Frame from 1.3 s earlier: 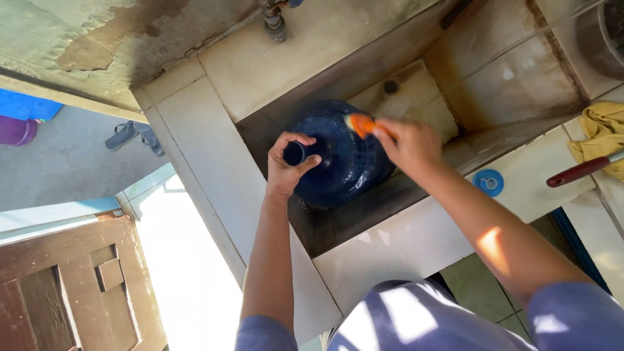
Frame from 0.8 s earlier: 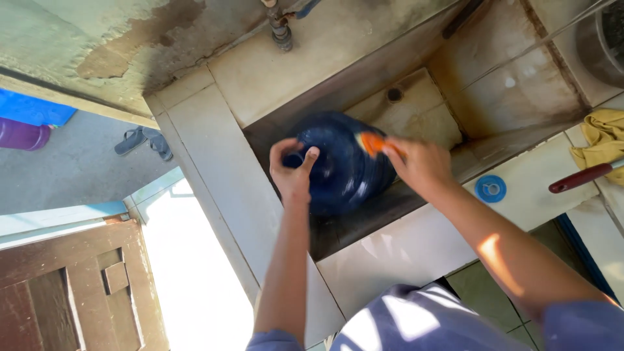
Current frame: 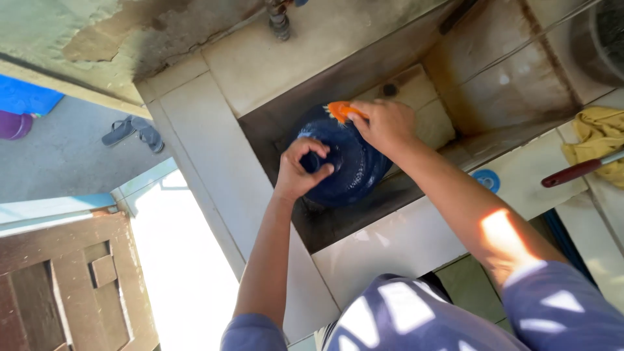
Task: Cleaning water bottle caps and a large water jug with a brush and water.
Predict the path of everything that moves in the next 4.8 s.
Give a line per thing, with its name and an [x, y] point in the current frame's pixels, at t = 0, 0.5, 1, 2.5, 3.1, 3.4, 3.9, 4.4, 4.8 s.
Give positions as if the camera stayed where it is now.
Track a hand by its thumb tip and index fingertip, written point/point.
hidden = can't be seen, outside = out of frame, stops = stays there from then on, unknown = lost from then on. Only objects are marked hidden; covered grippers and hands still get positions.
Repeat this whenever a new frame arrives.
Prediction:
large blue water jug: [341, 158] [355, 153] [350, 67] [372, 61] [371, 63] [378, 62] stops
orange scrub brush: [344, 111] [390, 96] [325, 133] [416, 26] outside [358, 105] [370, 121] [301, 52] [342, 91]
left hand: [332, 164]/[322, 151] [323, 126]/[305, 124] [162, 121]/[194, 110] [175, 86]/[208, 84] [173, 86]/[198, 83] [176, 84]/[196, 84] [176, 81]/[202, 81] stops
right hand: [353, 120]/[356, 110] [407, 102]/[411, 91] [354, 146]/[352, 120] [441, 41]/[447, 16] outside [381, 112]/[378, 87] [394, 123]/[391, 100] [331, 77]/[325, 55] [372, 91]/[368, 68]

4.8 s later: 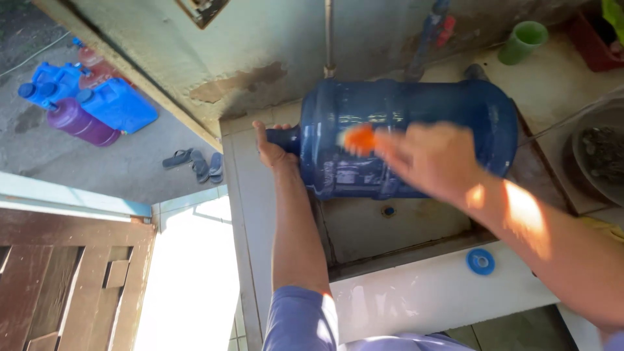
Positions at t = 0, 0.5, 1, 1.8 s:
large blue water jug: [402, 137] [391, 139] [384, 137] [389, 160]
orange scrub brush: [363, 140] [424, 129] [499, 99] [466, 116]
left hand: [255, 119]/[268, 123] [251, 118]/[263, 123] [248, 120]/[266, 128] [267, 138]/[275, 114]
right hand: [383, 145]/[382, 129] [443, 143]/[445, 127] [505, 123]/[514, 110] [471, 117]/[475, 127]

